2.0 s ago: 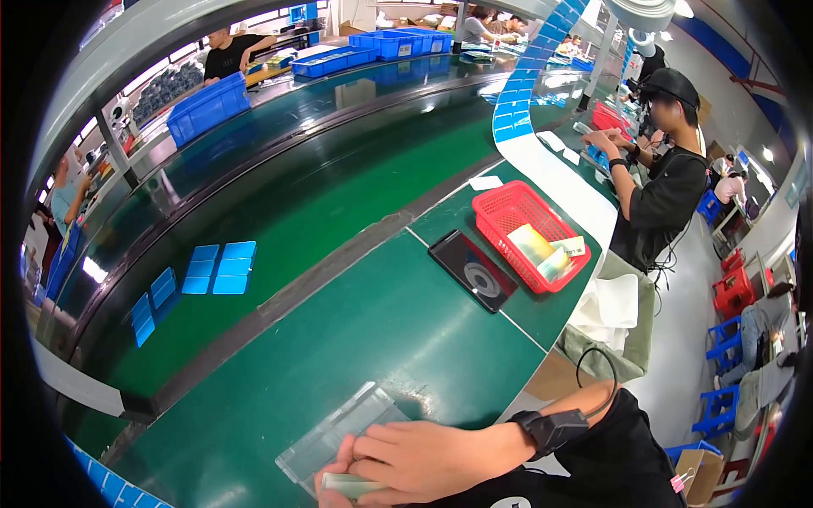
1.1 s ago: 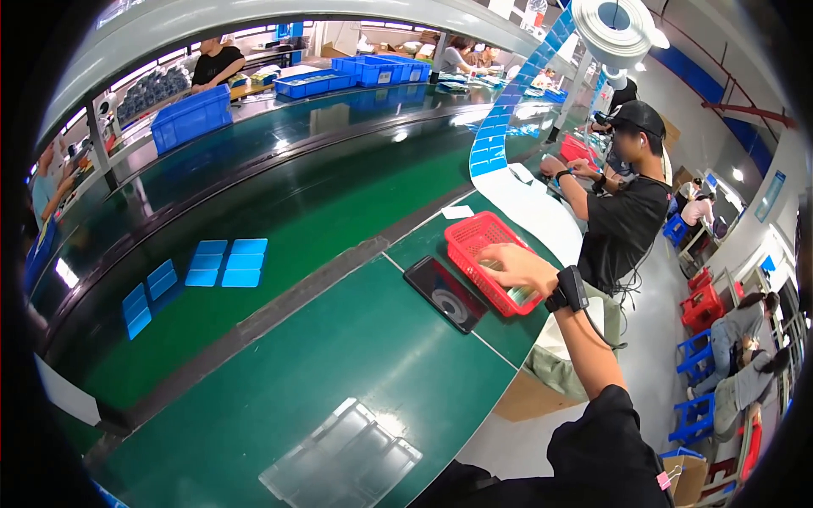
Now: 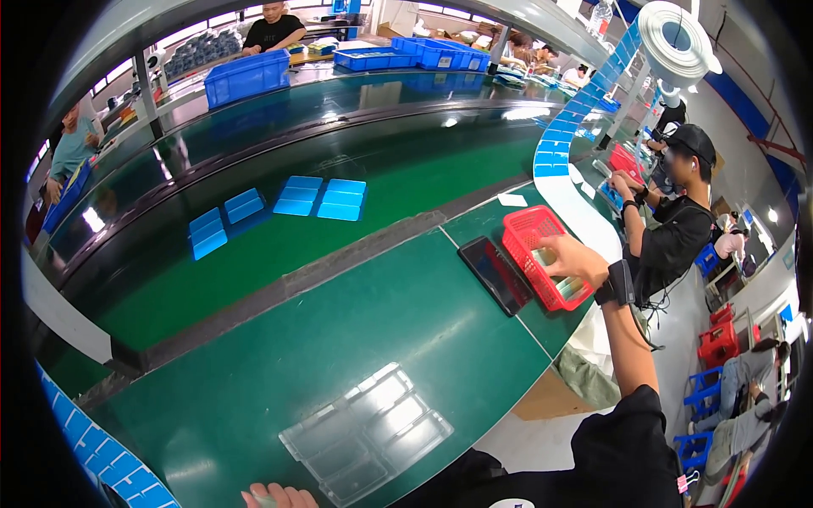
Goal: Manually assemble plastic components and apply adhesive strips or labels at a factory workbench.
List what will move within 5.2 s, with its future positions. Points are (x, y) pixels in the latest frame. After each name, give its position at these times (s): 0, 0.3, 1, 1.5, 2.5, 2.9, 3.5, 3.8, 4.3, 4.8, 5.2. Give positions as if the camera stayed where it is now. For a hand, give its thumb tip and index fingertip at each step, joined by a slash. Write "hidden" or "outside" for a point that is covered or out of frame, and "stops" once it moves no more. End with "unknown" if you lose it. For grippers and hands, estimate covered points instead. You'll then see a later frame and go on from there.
stack of translucent plastic plates: (266, 500) (269, 503) (269, 503) (273, 506) (275, 506) (302, 502) (296, 500) outside outside outside outside
left hand: (238, 492)/(264, 496) (240, 490)/(266, 496) (238, 490)/(264, 494) (234, 492)/(264, 495) (232, 492)/(263, 493) (238, 503)/(280, 482) outside/(269, 482) outside/(238, 493) outside/(213, 496) outside/(244, 490) (342, 501)/(258, 507)
right hand: (536, 273)/(536, 250) (536, 269)/(534, 247) (538, 262)/(537, 244) (532, 244)/(533, 226) (516, 246)/(530, 234) (531, 198)/(544, 199) (285, 502)/(299, 485) outside (225, 492)/(235, 500) (237, 484)/(248, 504) (248, 497)/(248, 504)

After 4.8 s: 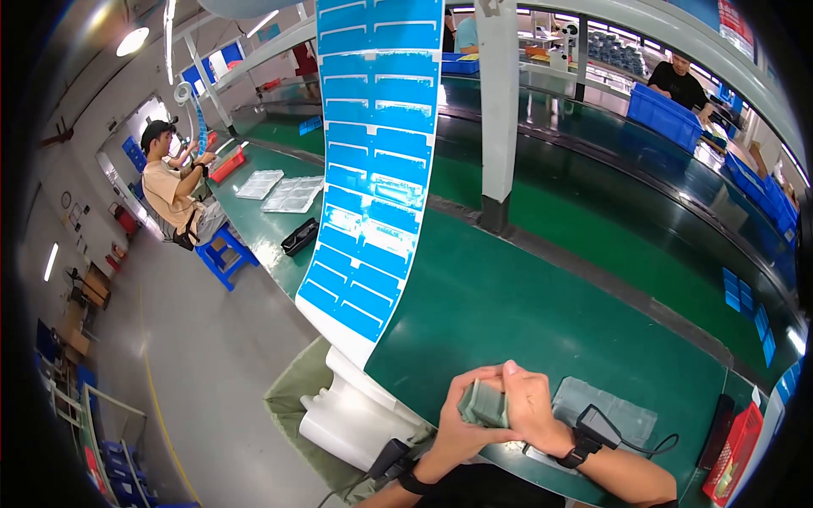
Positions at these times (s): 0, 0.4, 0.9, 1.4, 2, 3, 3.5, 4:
stack of translucent plastic plates: (485, 404) (481, 415) (493, 429) (501, 433) (497, 439) (472, 416) (480, 414) (472, 419)
left hand: (522, 442)/(483, 369) (517, 448)/(468, 387) (505, 460)/(487, 396) (502, 458)/(503, 396) (511, 457)/(502, 414) (501, 420)/(477, 390) (498, 425)/(475, 393) (490, 441)/(488, 379)
right hand: (507, 365)/(475, 379) (499, 378)/(472, 379) (506, 408)/(499, 399) (524, 416)/(519, 409) (517, 418)/(515, 408) (518, 441)/(493, 393) (507, 441)/(473, 409) (502, 434)/(477, 407)

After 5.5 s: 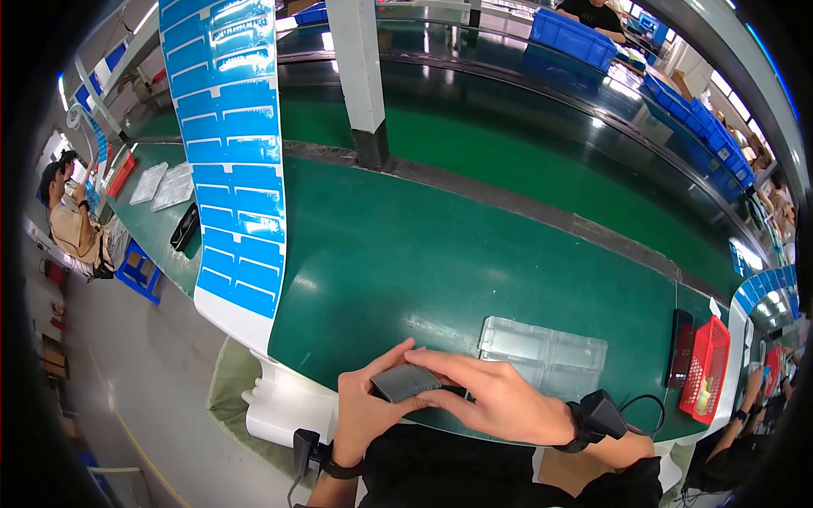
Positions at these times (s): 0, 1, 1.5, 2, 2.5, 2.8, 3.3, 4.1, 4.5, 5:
stack of translucent plastic plates: (405, 382) (388, 372) (388, 353) (414, 345) (421, 346) (417, 353) (420, 311) (427, 308) (418, 297) (407, 246)
left hand: (433, 395)/(407, 338) (413, 384)/(408, 353) (408, 335)/(396, 311) (422, 365)/(391, 316) (435, 372)/(401, 321) (432, 385)/(398, 315) (396, 344)/(377, 280) (424, 329)/(411, 263) (416, 316)/(383, 258) (429, 244)/(390, 273)
right hand: (429, 402)/(412, 352) (430, 403)/(424, 337) (414, 392)/(412, 323) (432, 390)/(433, 316) (434, 390)/(432, 314) (431, 394)/(425, 323) (434, 335)/(432, 280) (432, 329)/(434, 277) (435, 317)/(435, 269) (403, 276)/(434, 211)

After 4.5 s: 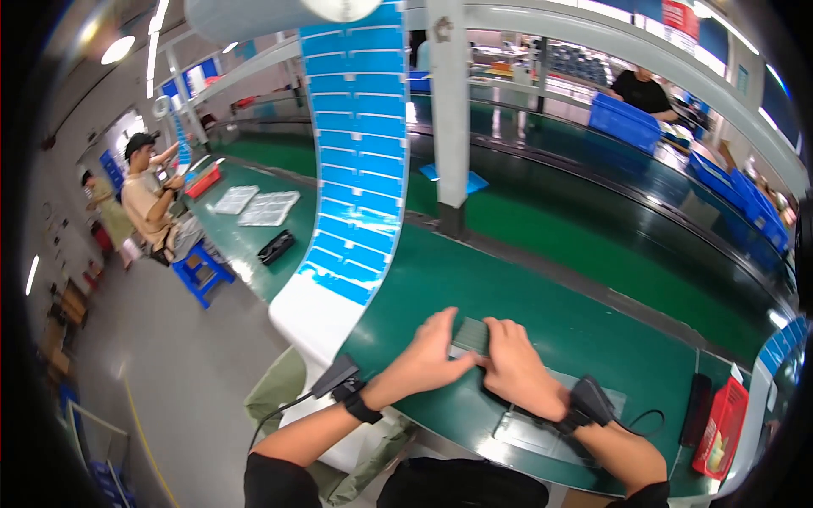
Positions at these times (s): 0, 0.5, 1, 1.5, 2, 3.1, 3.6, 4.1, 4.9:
stack of translucent plastic plates: (471, 339) (469, 298) (477, 274) (477, 257) (479, 259) (492, 262) stops
left hand: (467, 355)/(448, 307) (486, 299)/(451, 319) (477, 291)/(454, 270) (472, 272)/(459, 254) (468, 285)/(452, 237) (475, 301)/(454, 246) (460, 365)/(433, 314) (449, 360)/(430, 313) (444, 357)/(435, 318)
right hand: (482, 359)/(488, 320) (461, 324)/(493, 275) (485, 291)/(491, 252) (487, 276)/(490, 247) (479, 284)/(493, 237) (566, 288)/(572, 266) (729, 442)/(743, 412) (703, 469)/(716, 422) (700, 471)/(713, 440)

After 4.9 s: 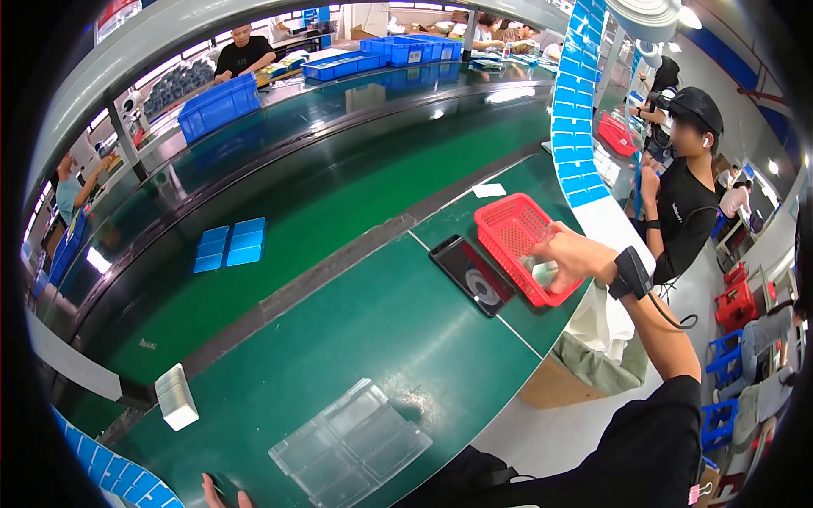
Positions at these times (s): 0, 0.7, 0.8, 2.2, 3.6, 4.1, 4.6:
stack of yellowish translucent plastic plates: (544, 269) (528, 228) (521, 228) (334, 325) (336, 319) stops
left hand: (241, 494)/(207, 477) (232, 495)/(204, 475) (232, 492)/(204, 470) (341, 347)/(312, 298) (347, 348)/(318, 299) (345, 335)/(319, 287) (344, 344)/(314, 298)
right hand: (553, 291)/(531, 260) (539, 258)/(521, 213) (537, 258)/(518, 211) (352, 340)/(327, 302) (355, 340)/(336, 271) (363, 334)/(332, 278) (354, 338)/(331, 288)

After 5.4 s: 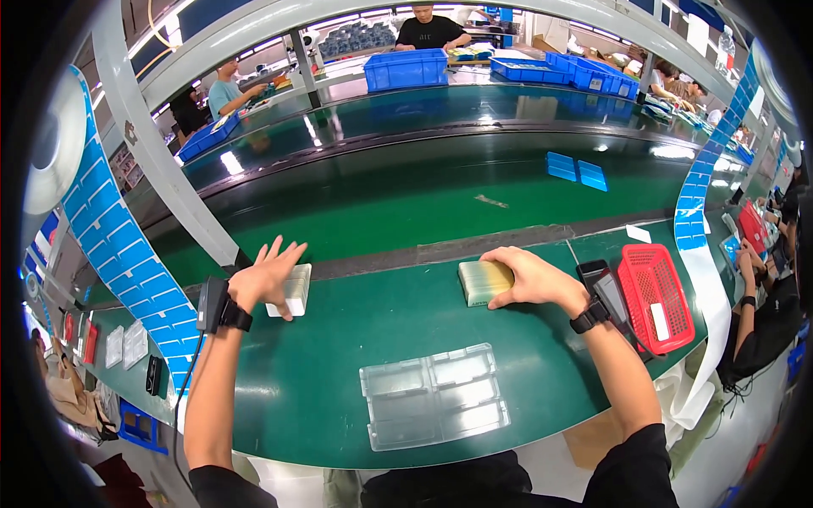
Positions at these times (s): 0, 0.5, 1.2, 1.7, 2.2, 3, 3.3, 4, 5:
stack of yellowish translucent plastic plates: (485, 282) (490, 281) (489, 276) (490, 261) (504, 259) (497, 283) (486, 292) (504, 280) (506, 259)
left hand: (285, 319)/(308, 244) (290, 311)/(298, 263) (290, 315)/(302, 275) (290, 320)/(300, 274) (294, 316)/(298, 268) (303, 320)/(293, 264) (395, 287)/(397, 264) (507, 295)/(495, 274) (501, 286)/(486, 231)
right hand: (493, 307)/(484, 261) (496, 308)/(489, 261) (496, 302)/(488, 255) (499, 286)/(491, 244) (509, 284)/(510, 242) (516, 302)/(503, 268) (503, 300)/(499, 282) (521, 295)/(515, 285) (661, 314)/(668, 307)

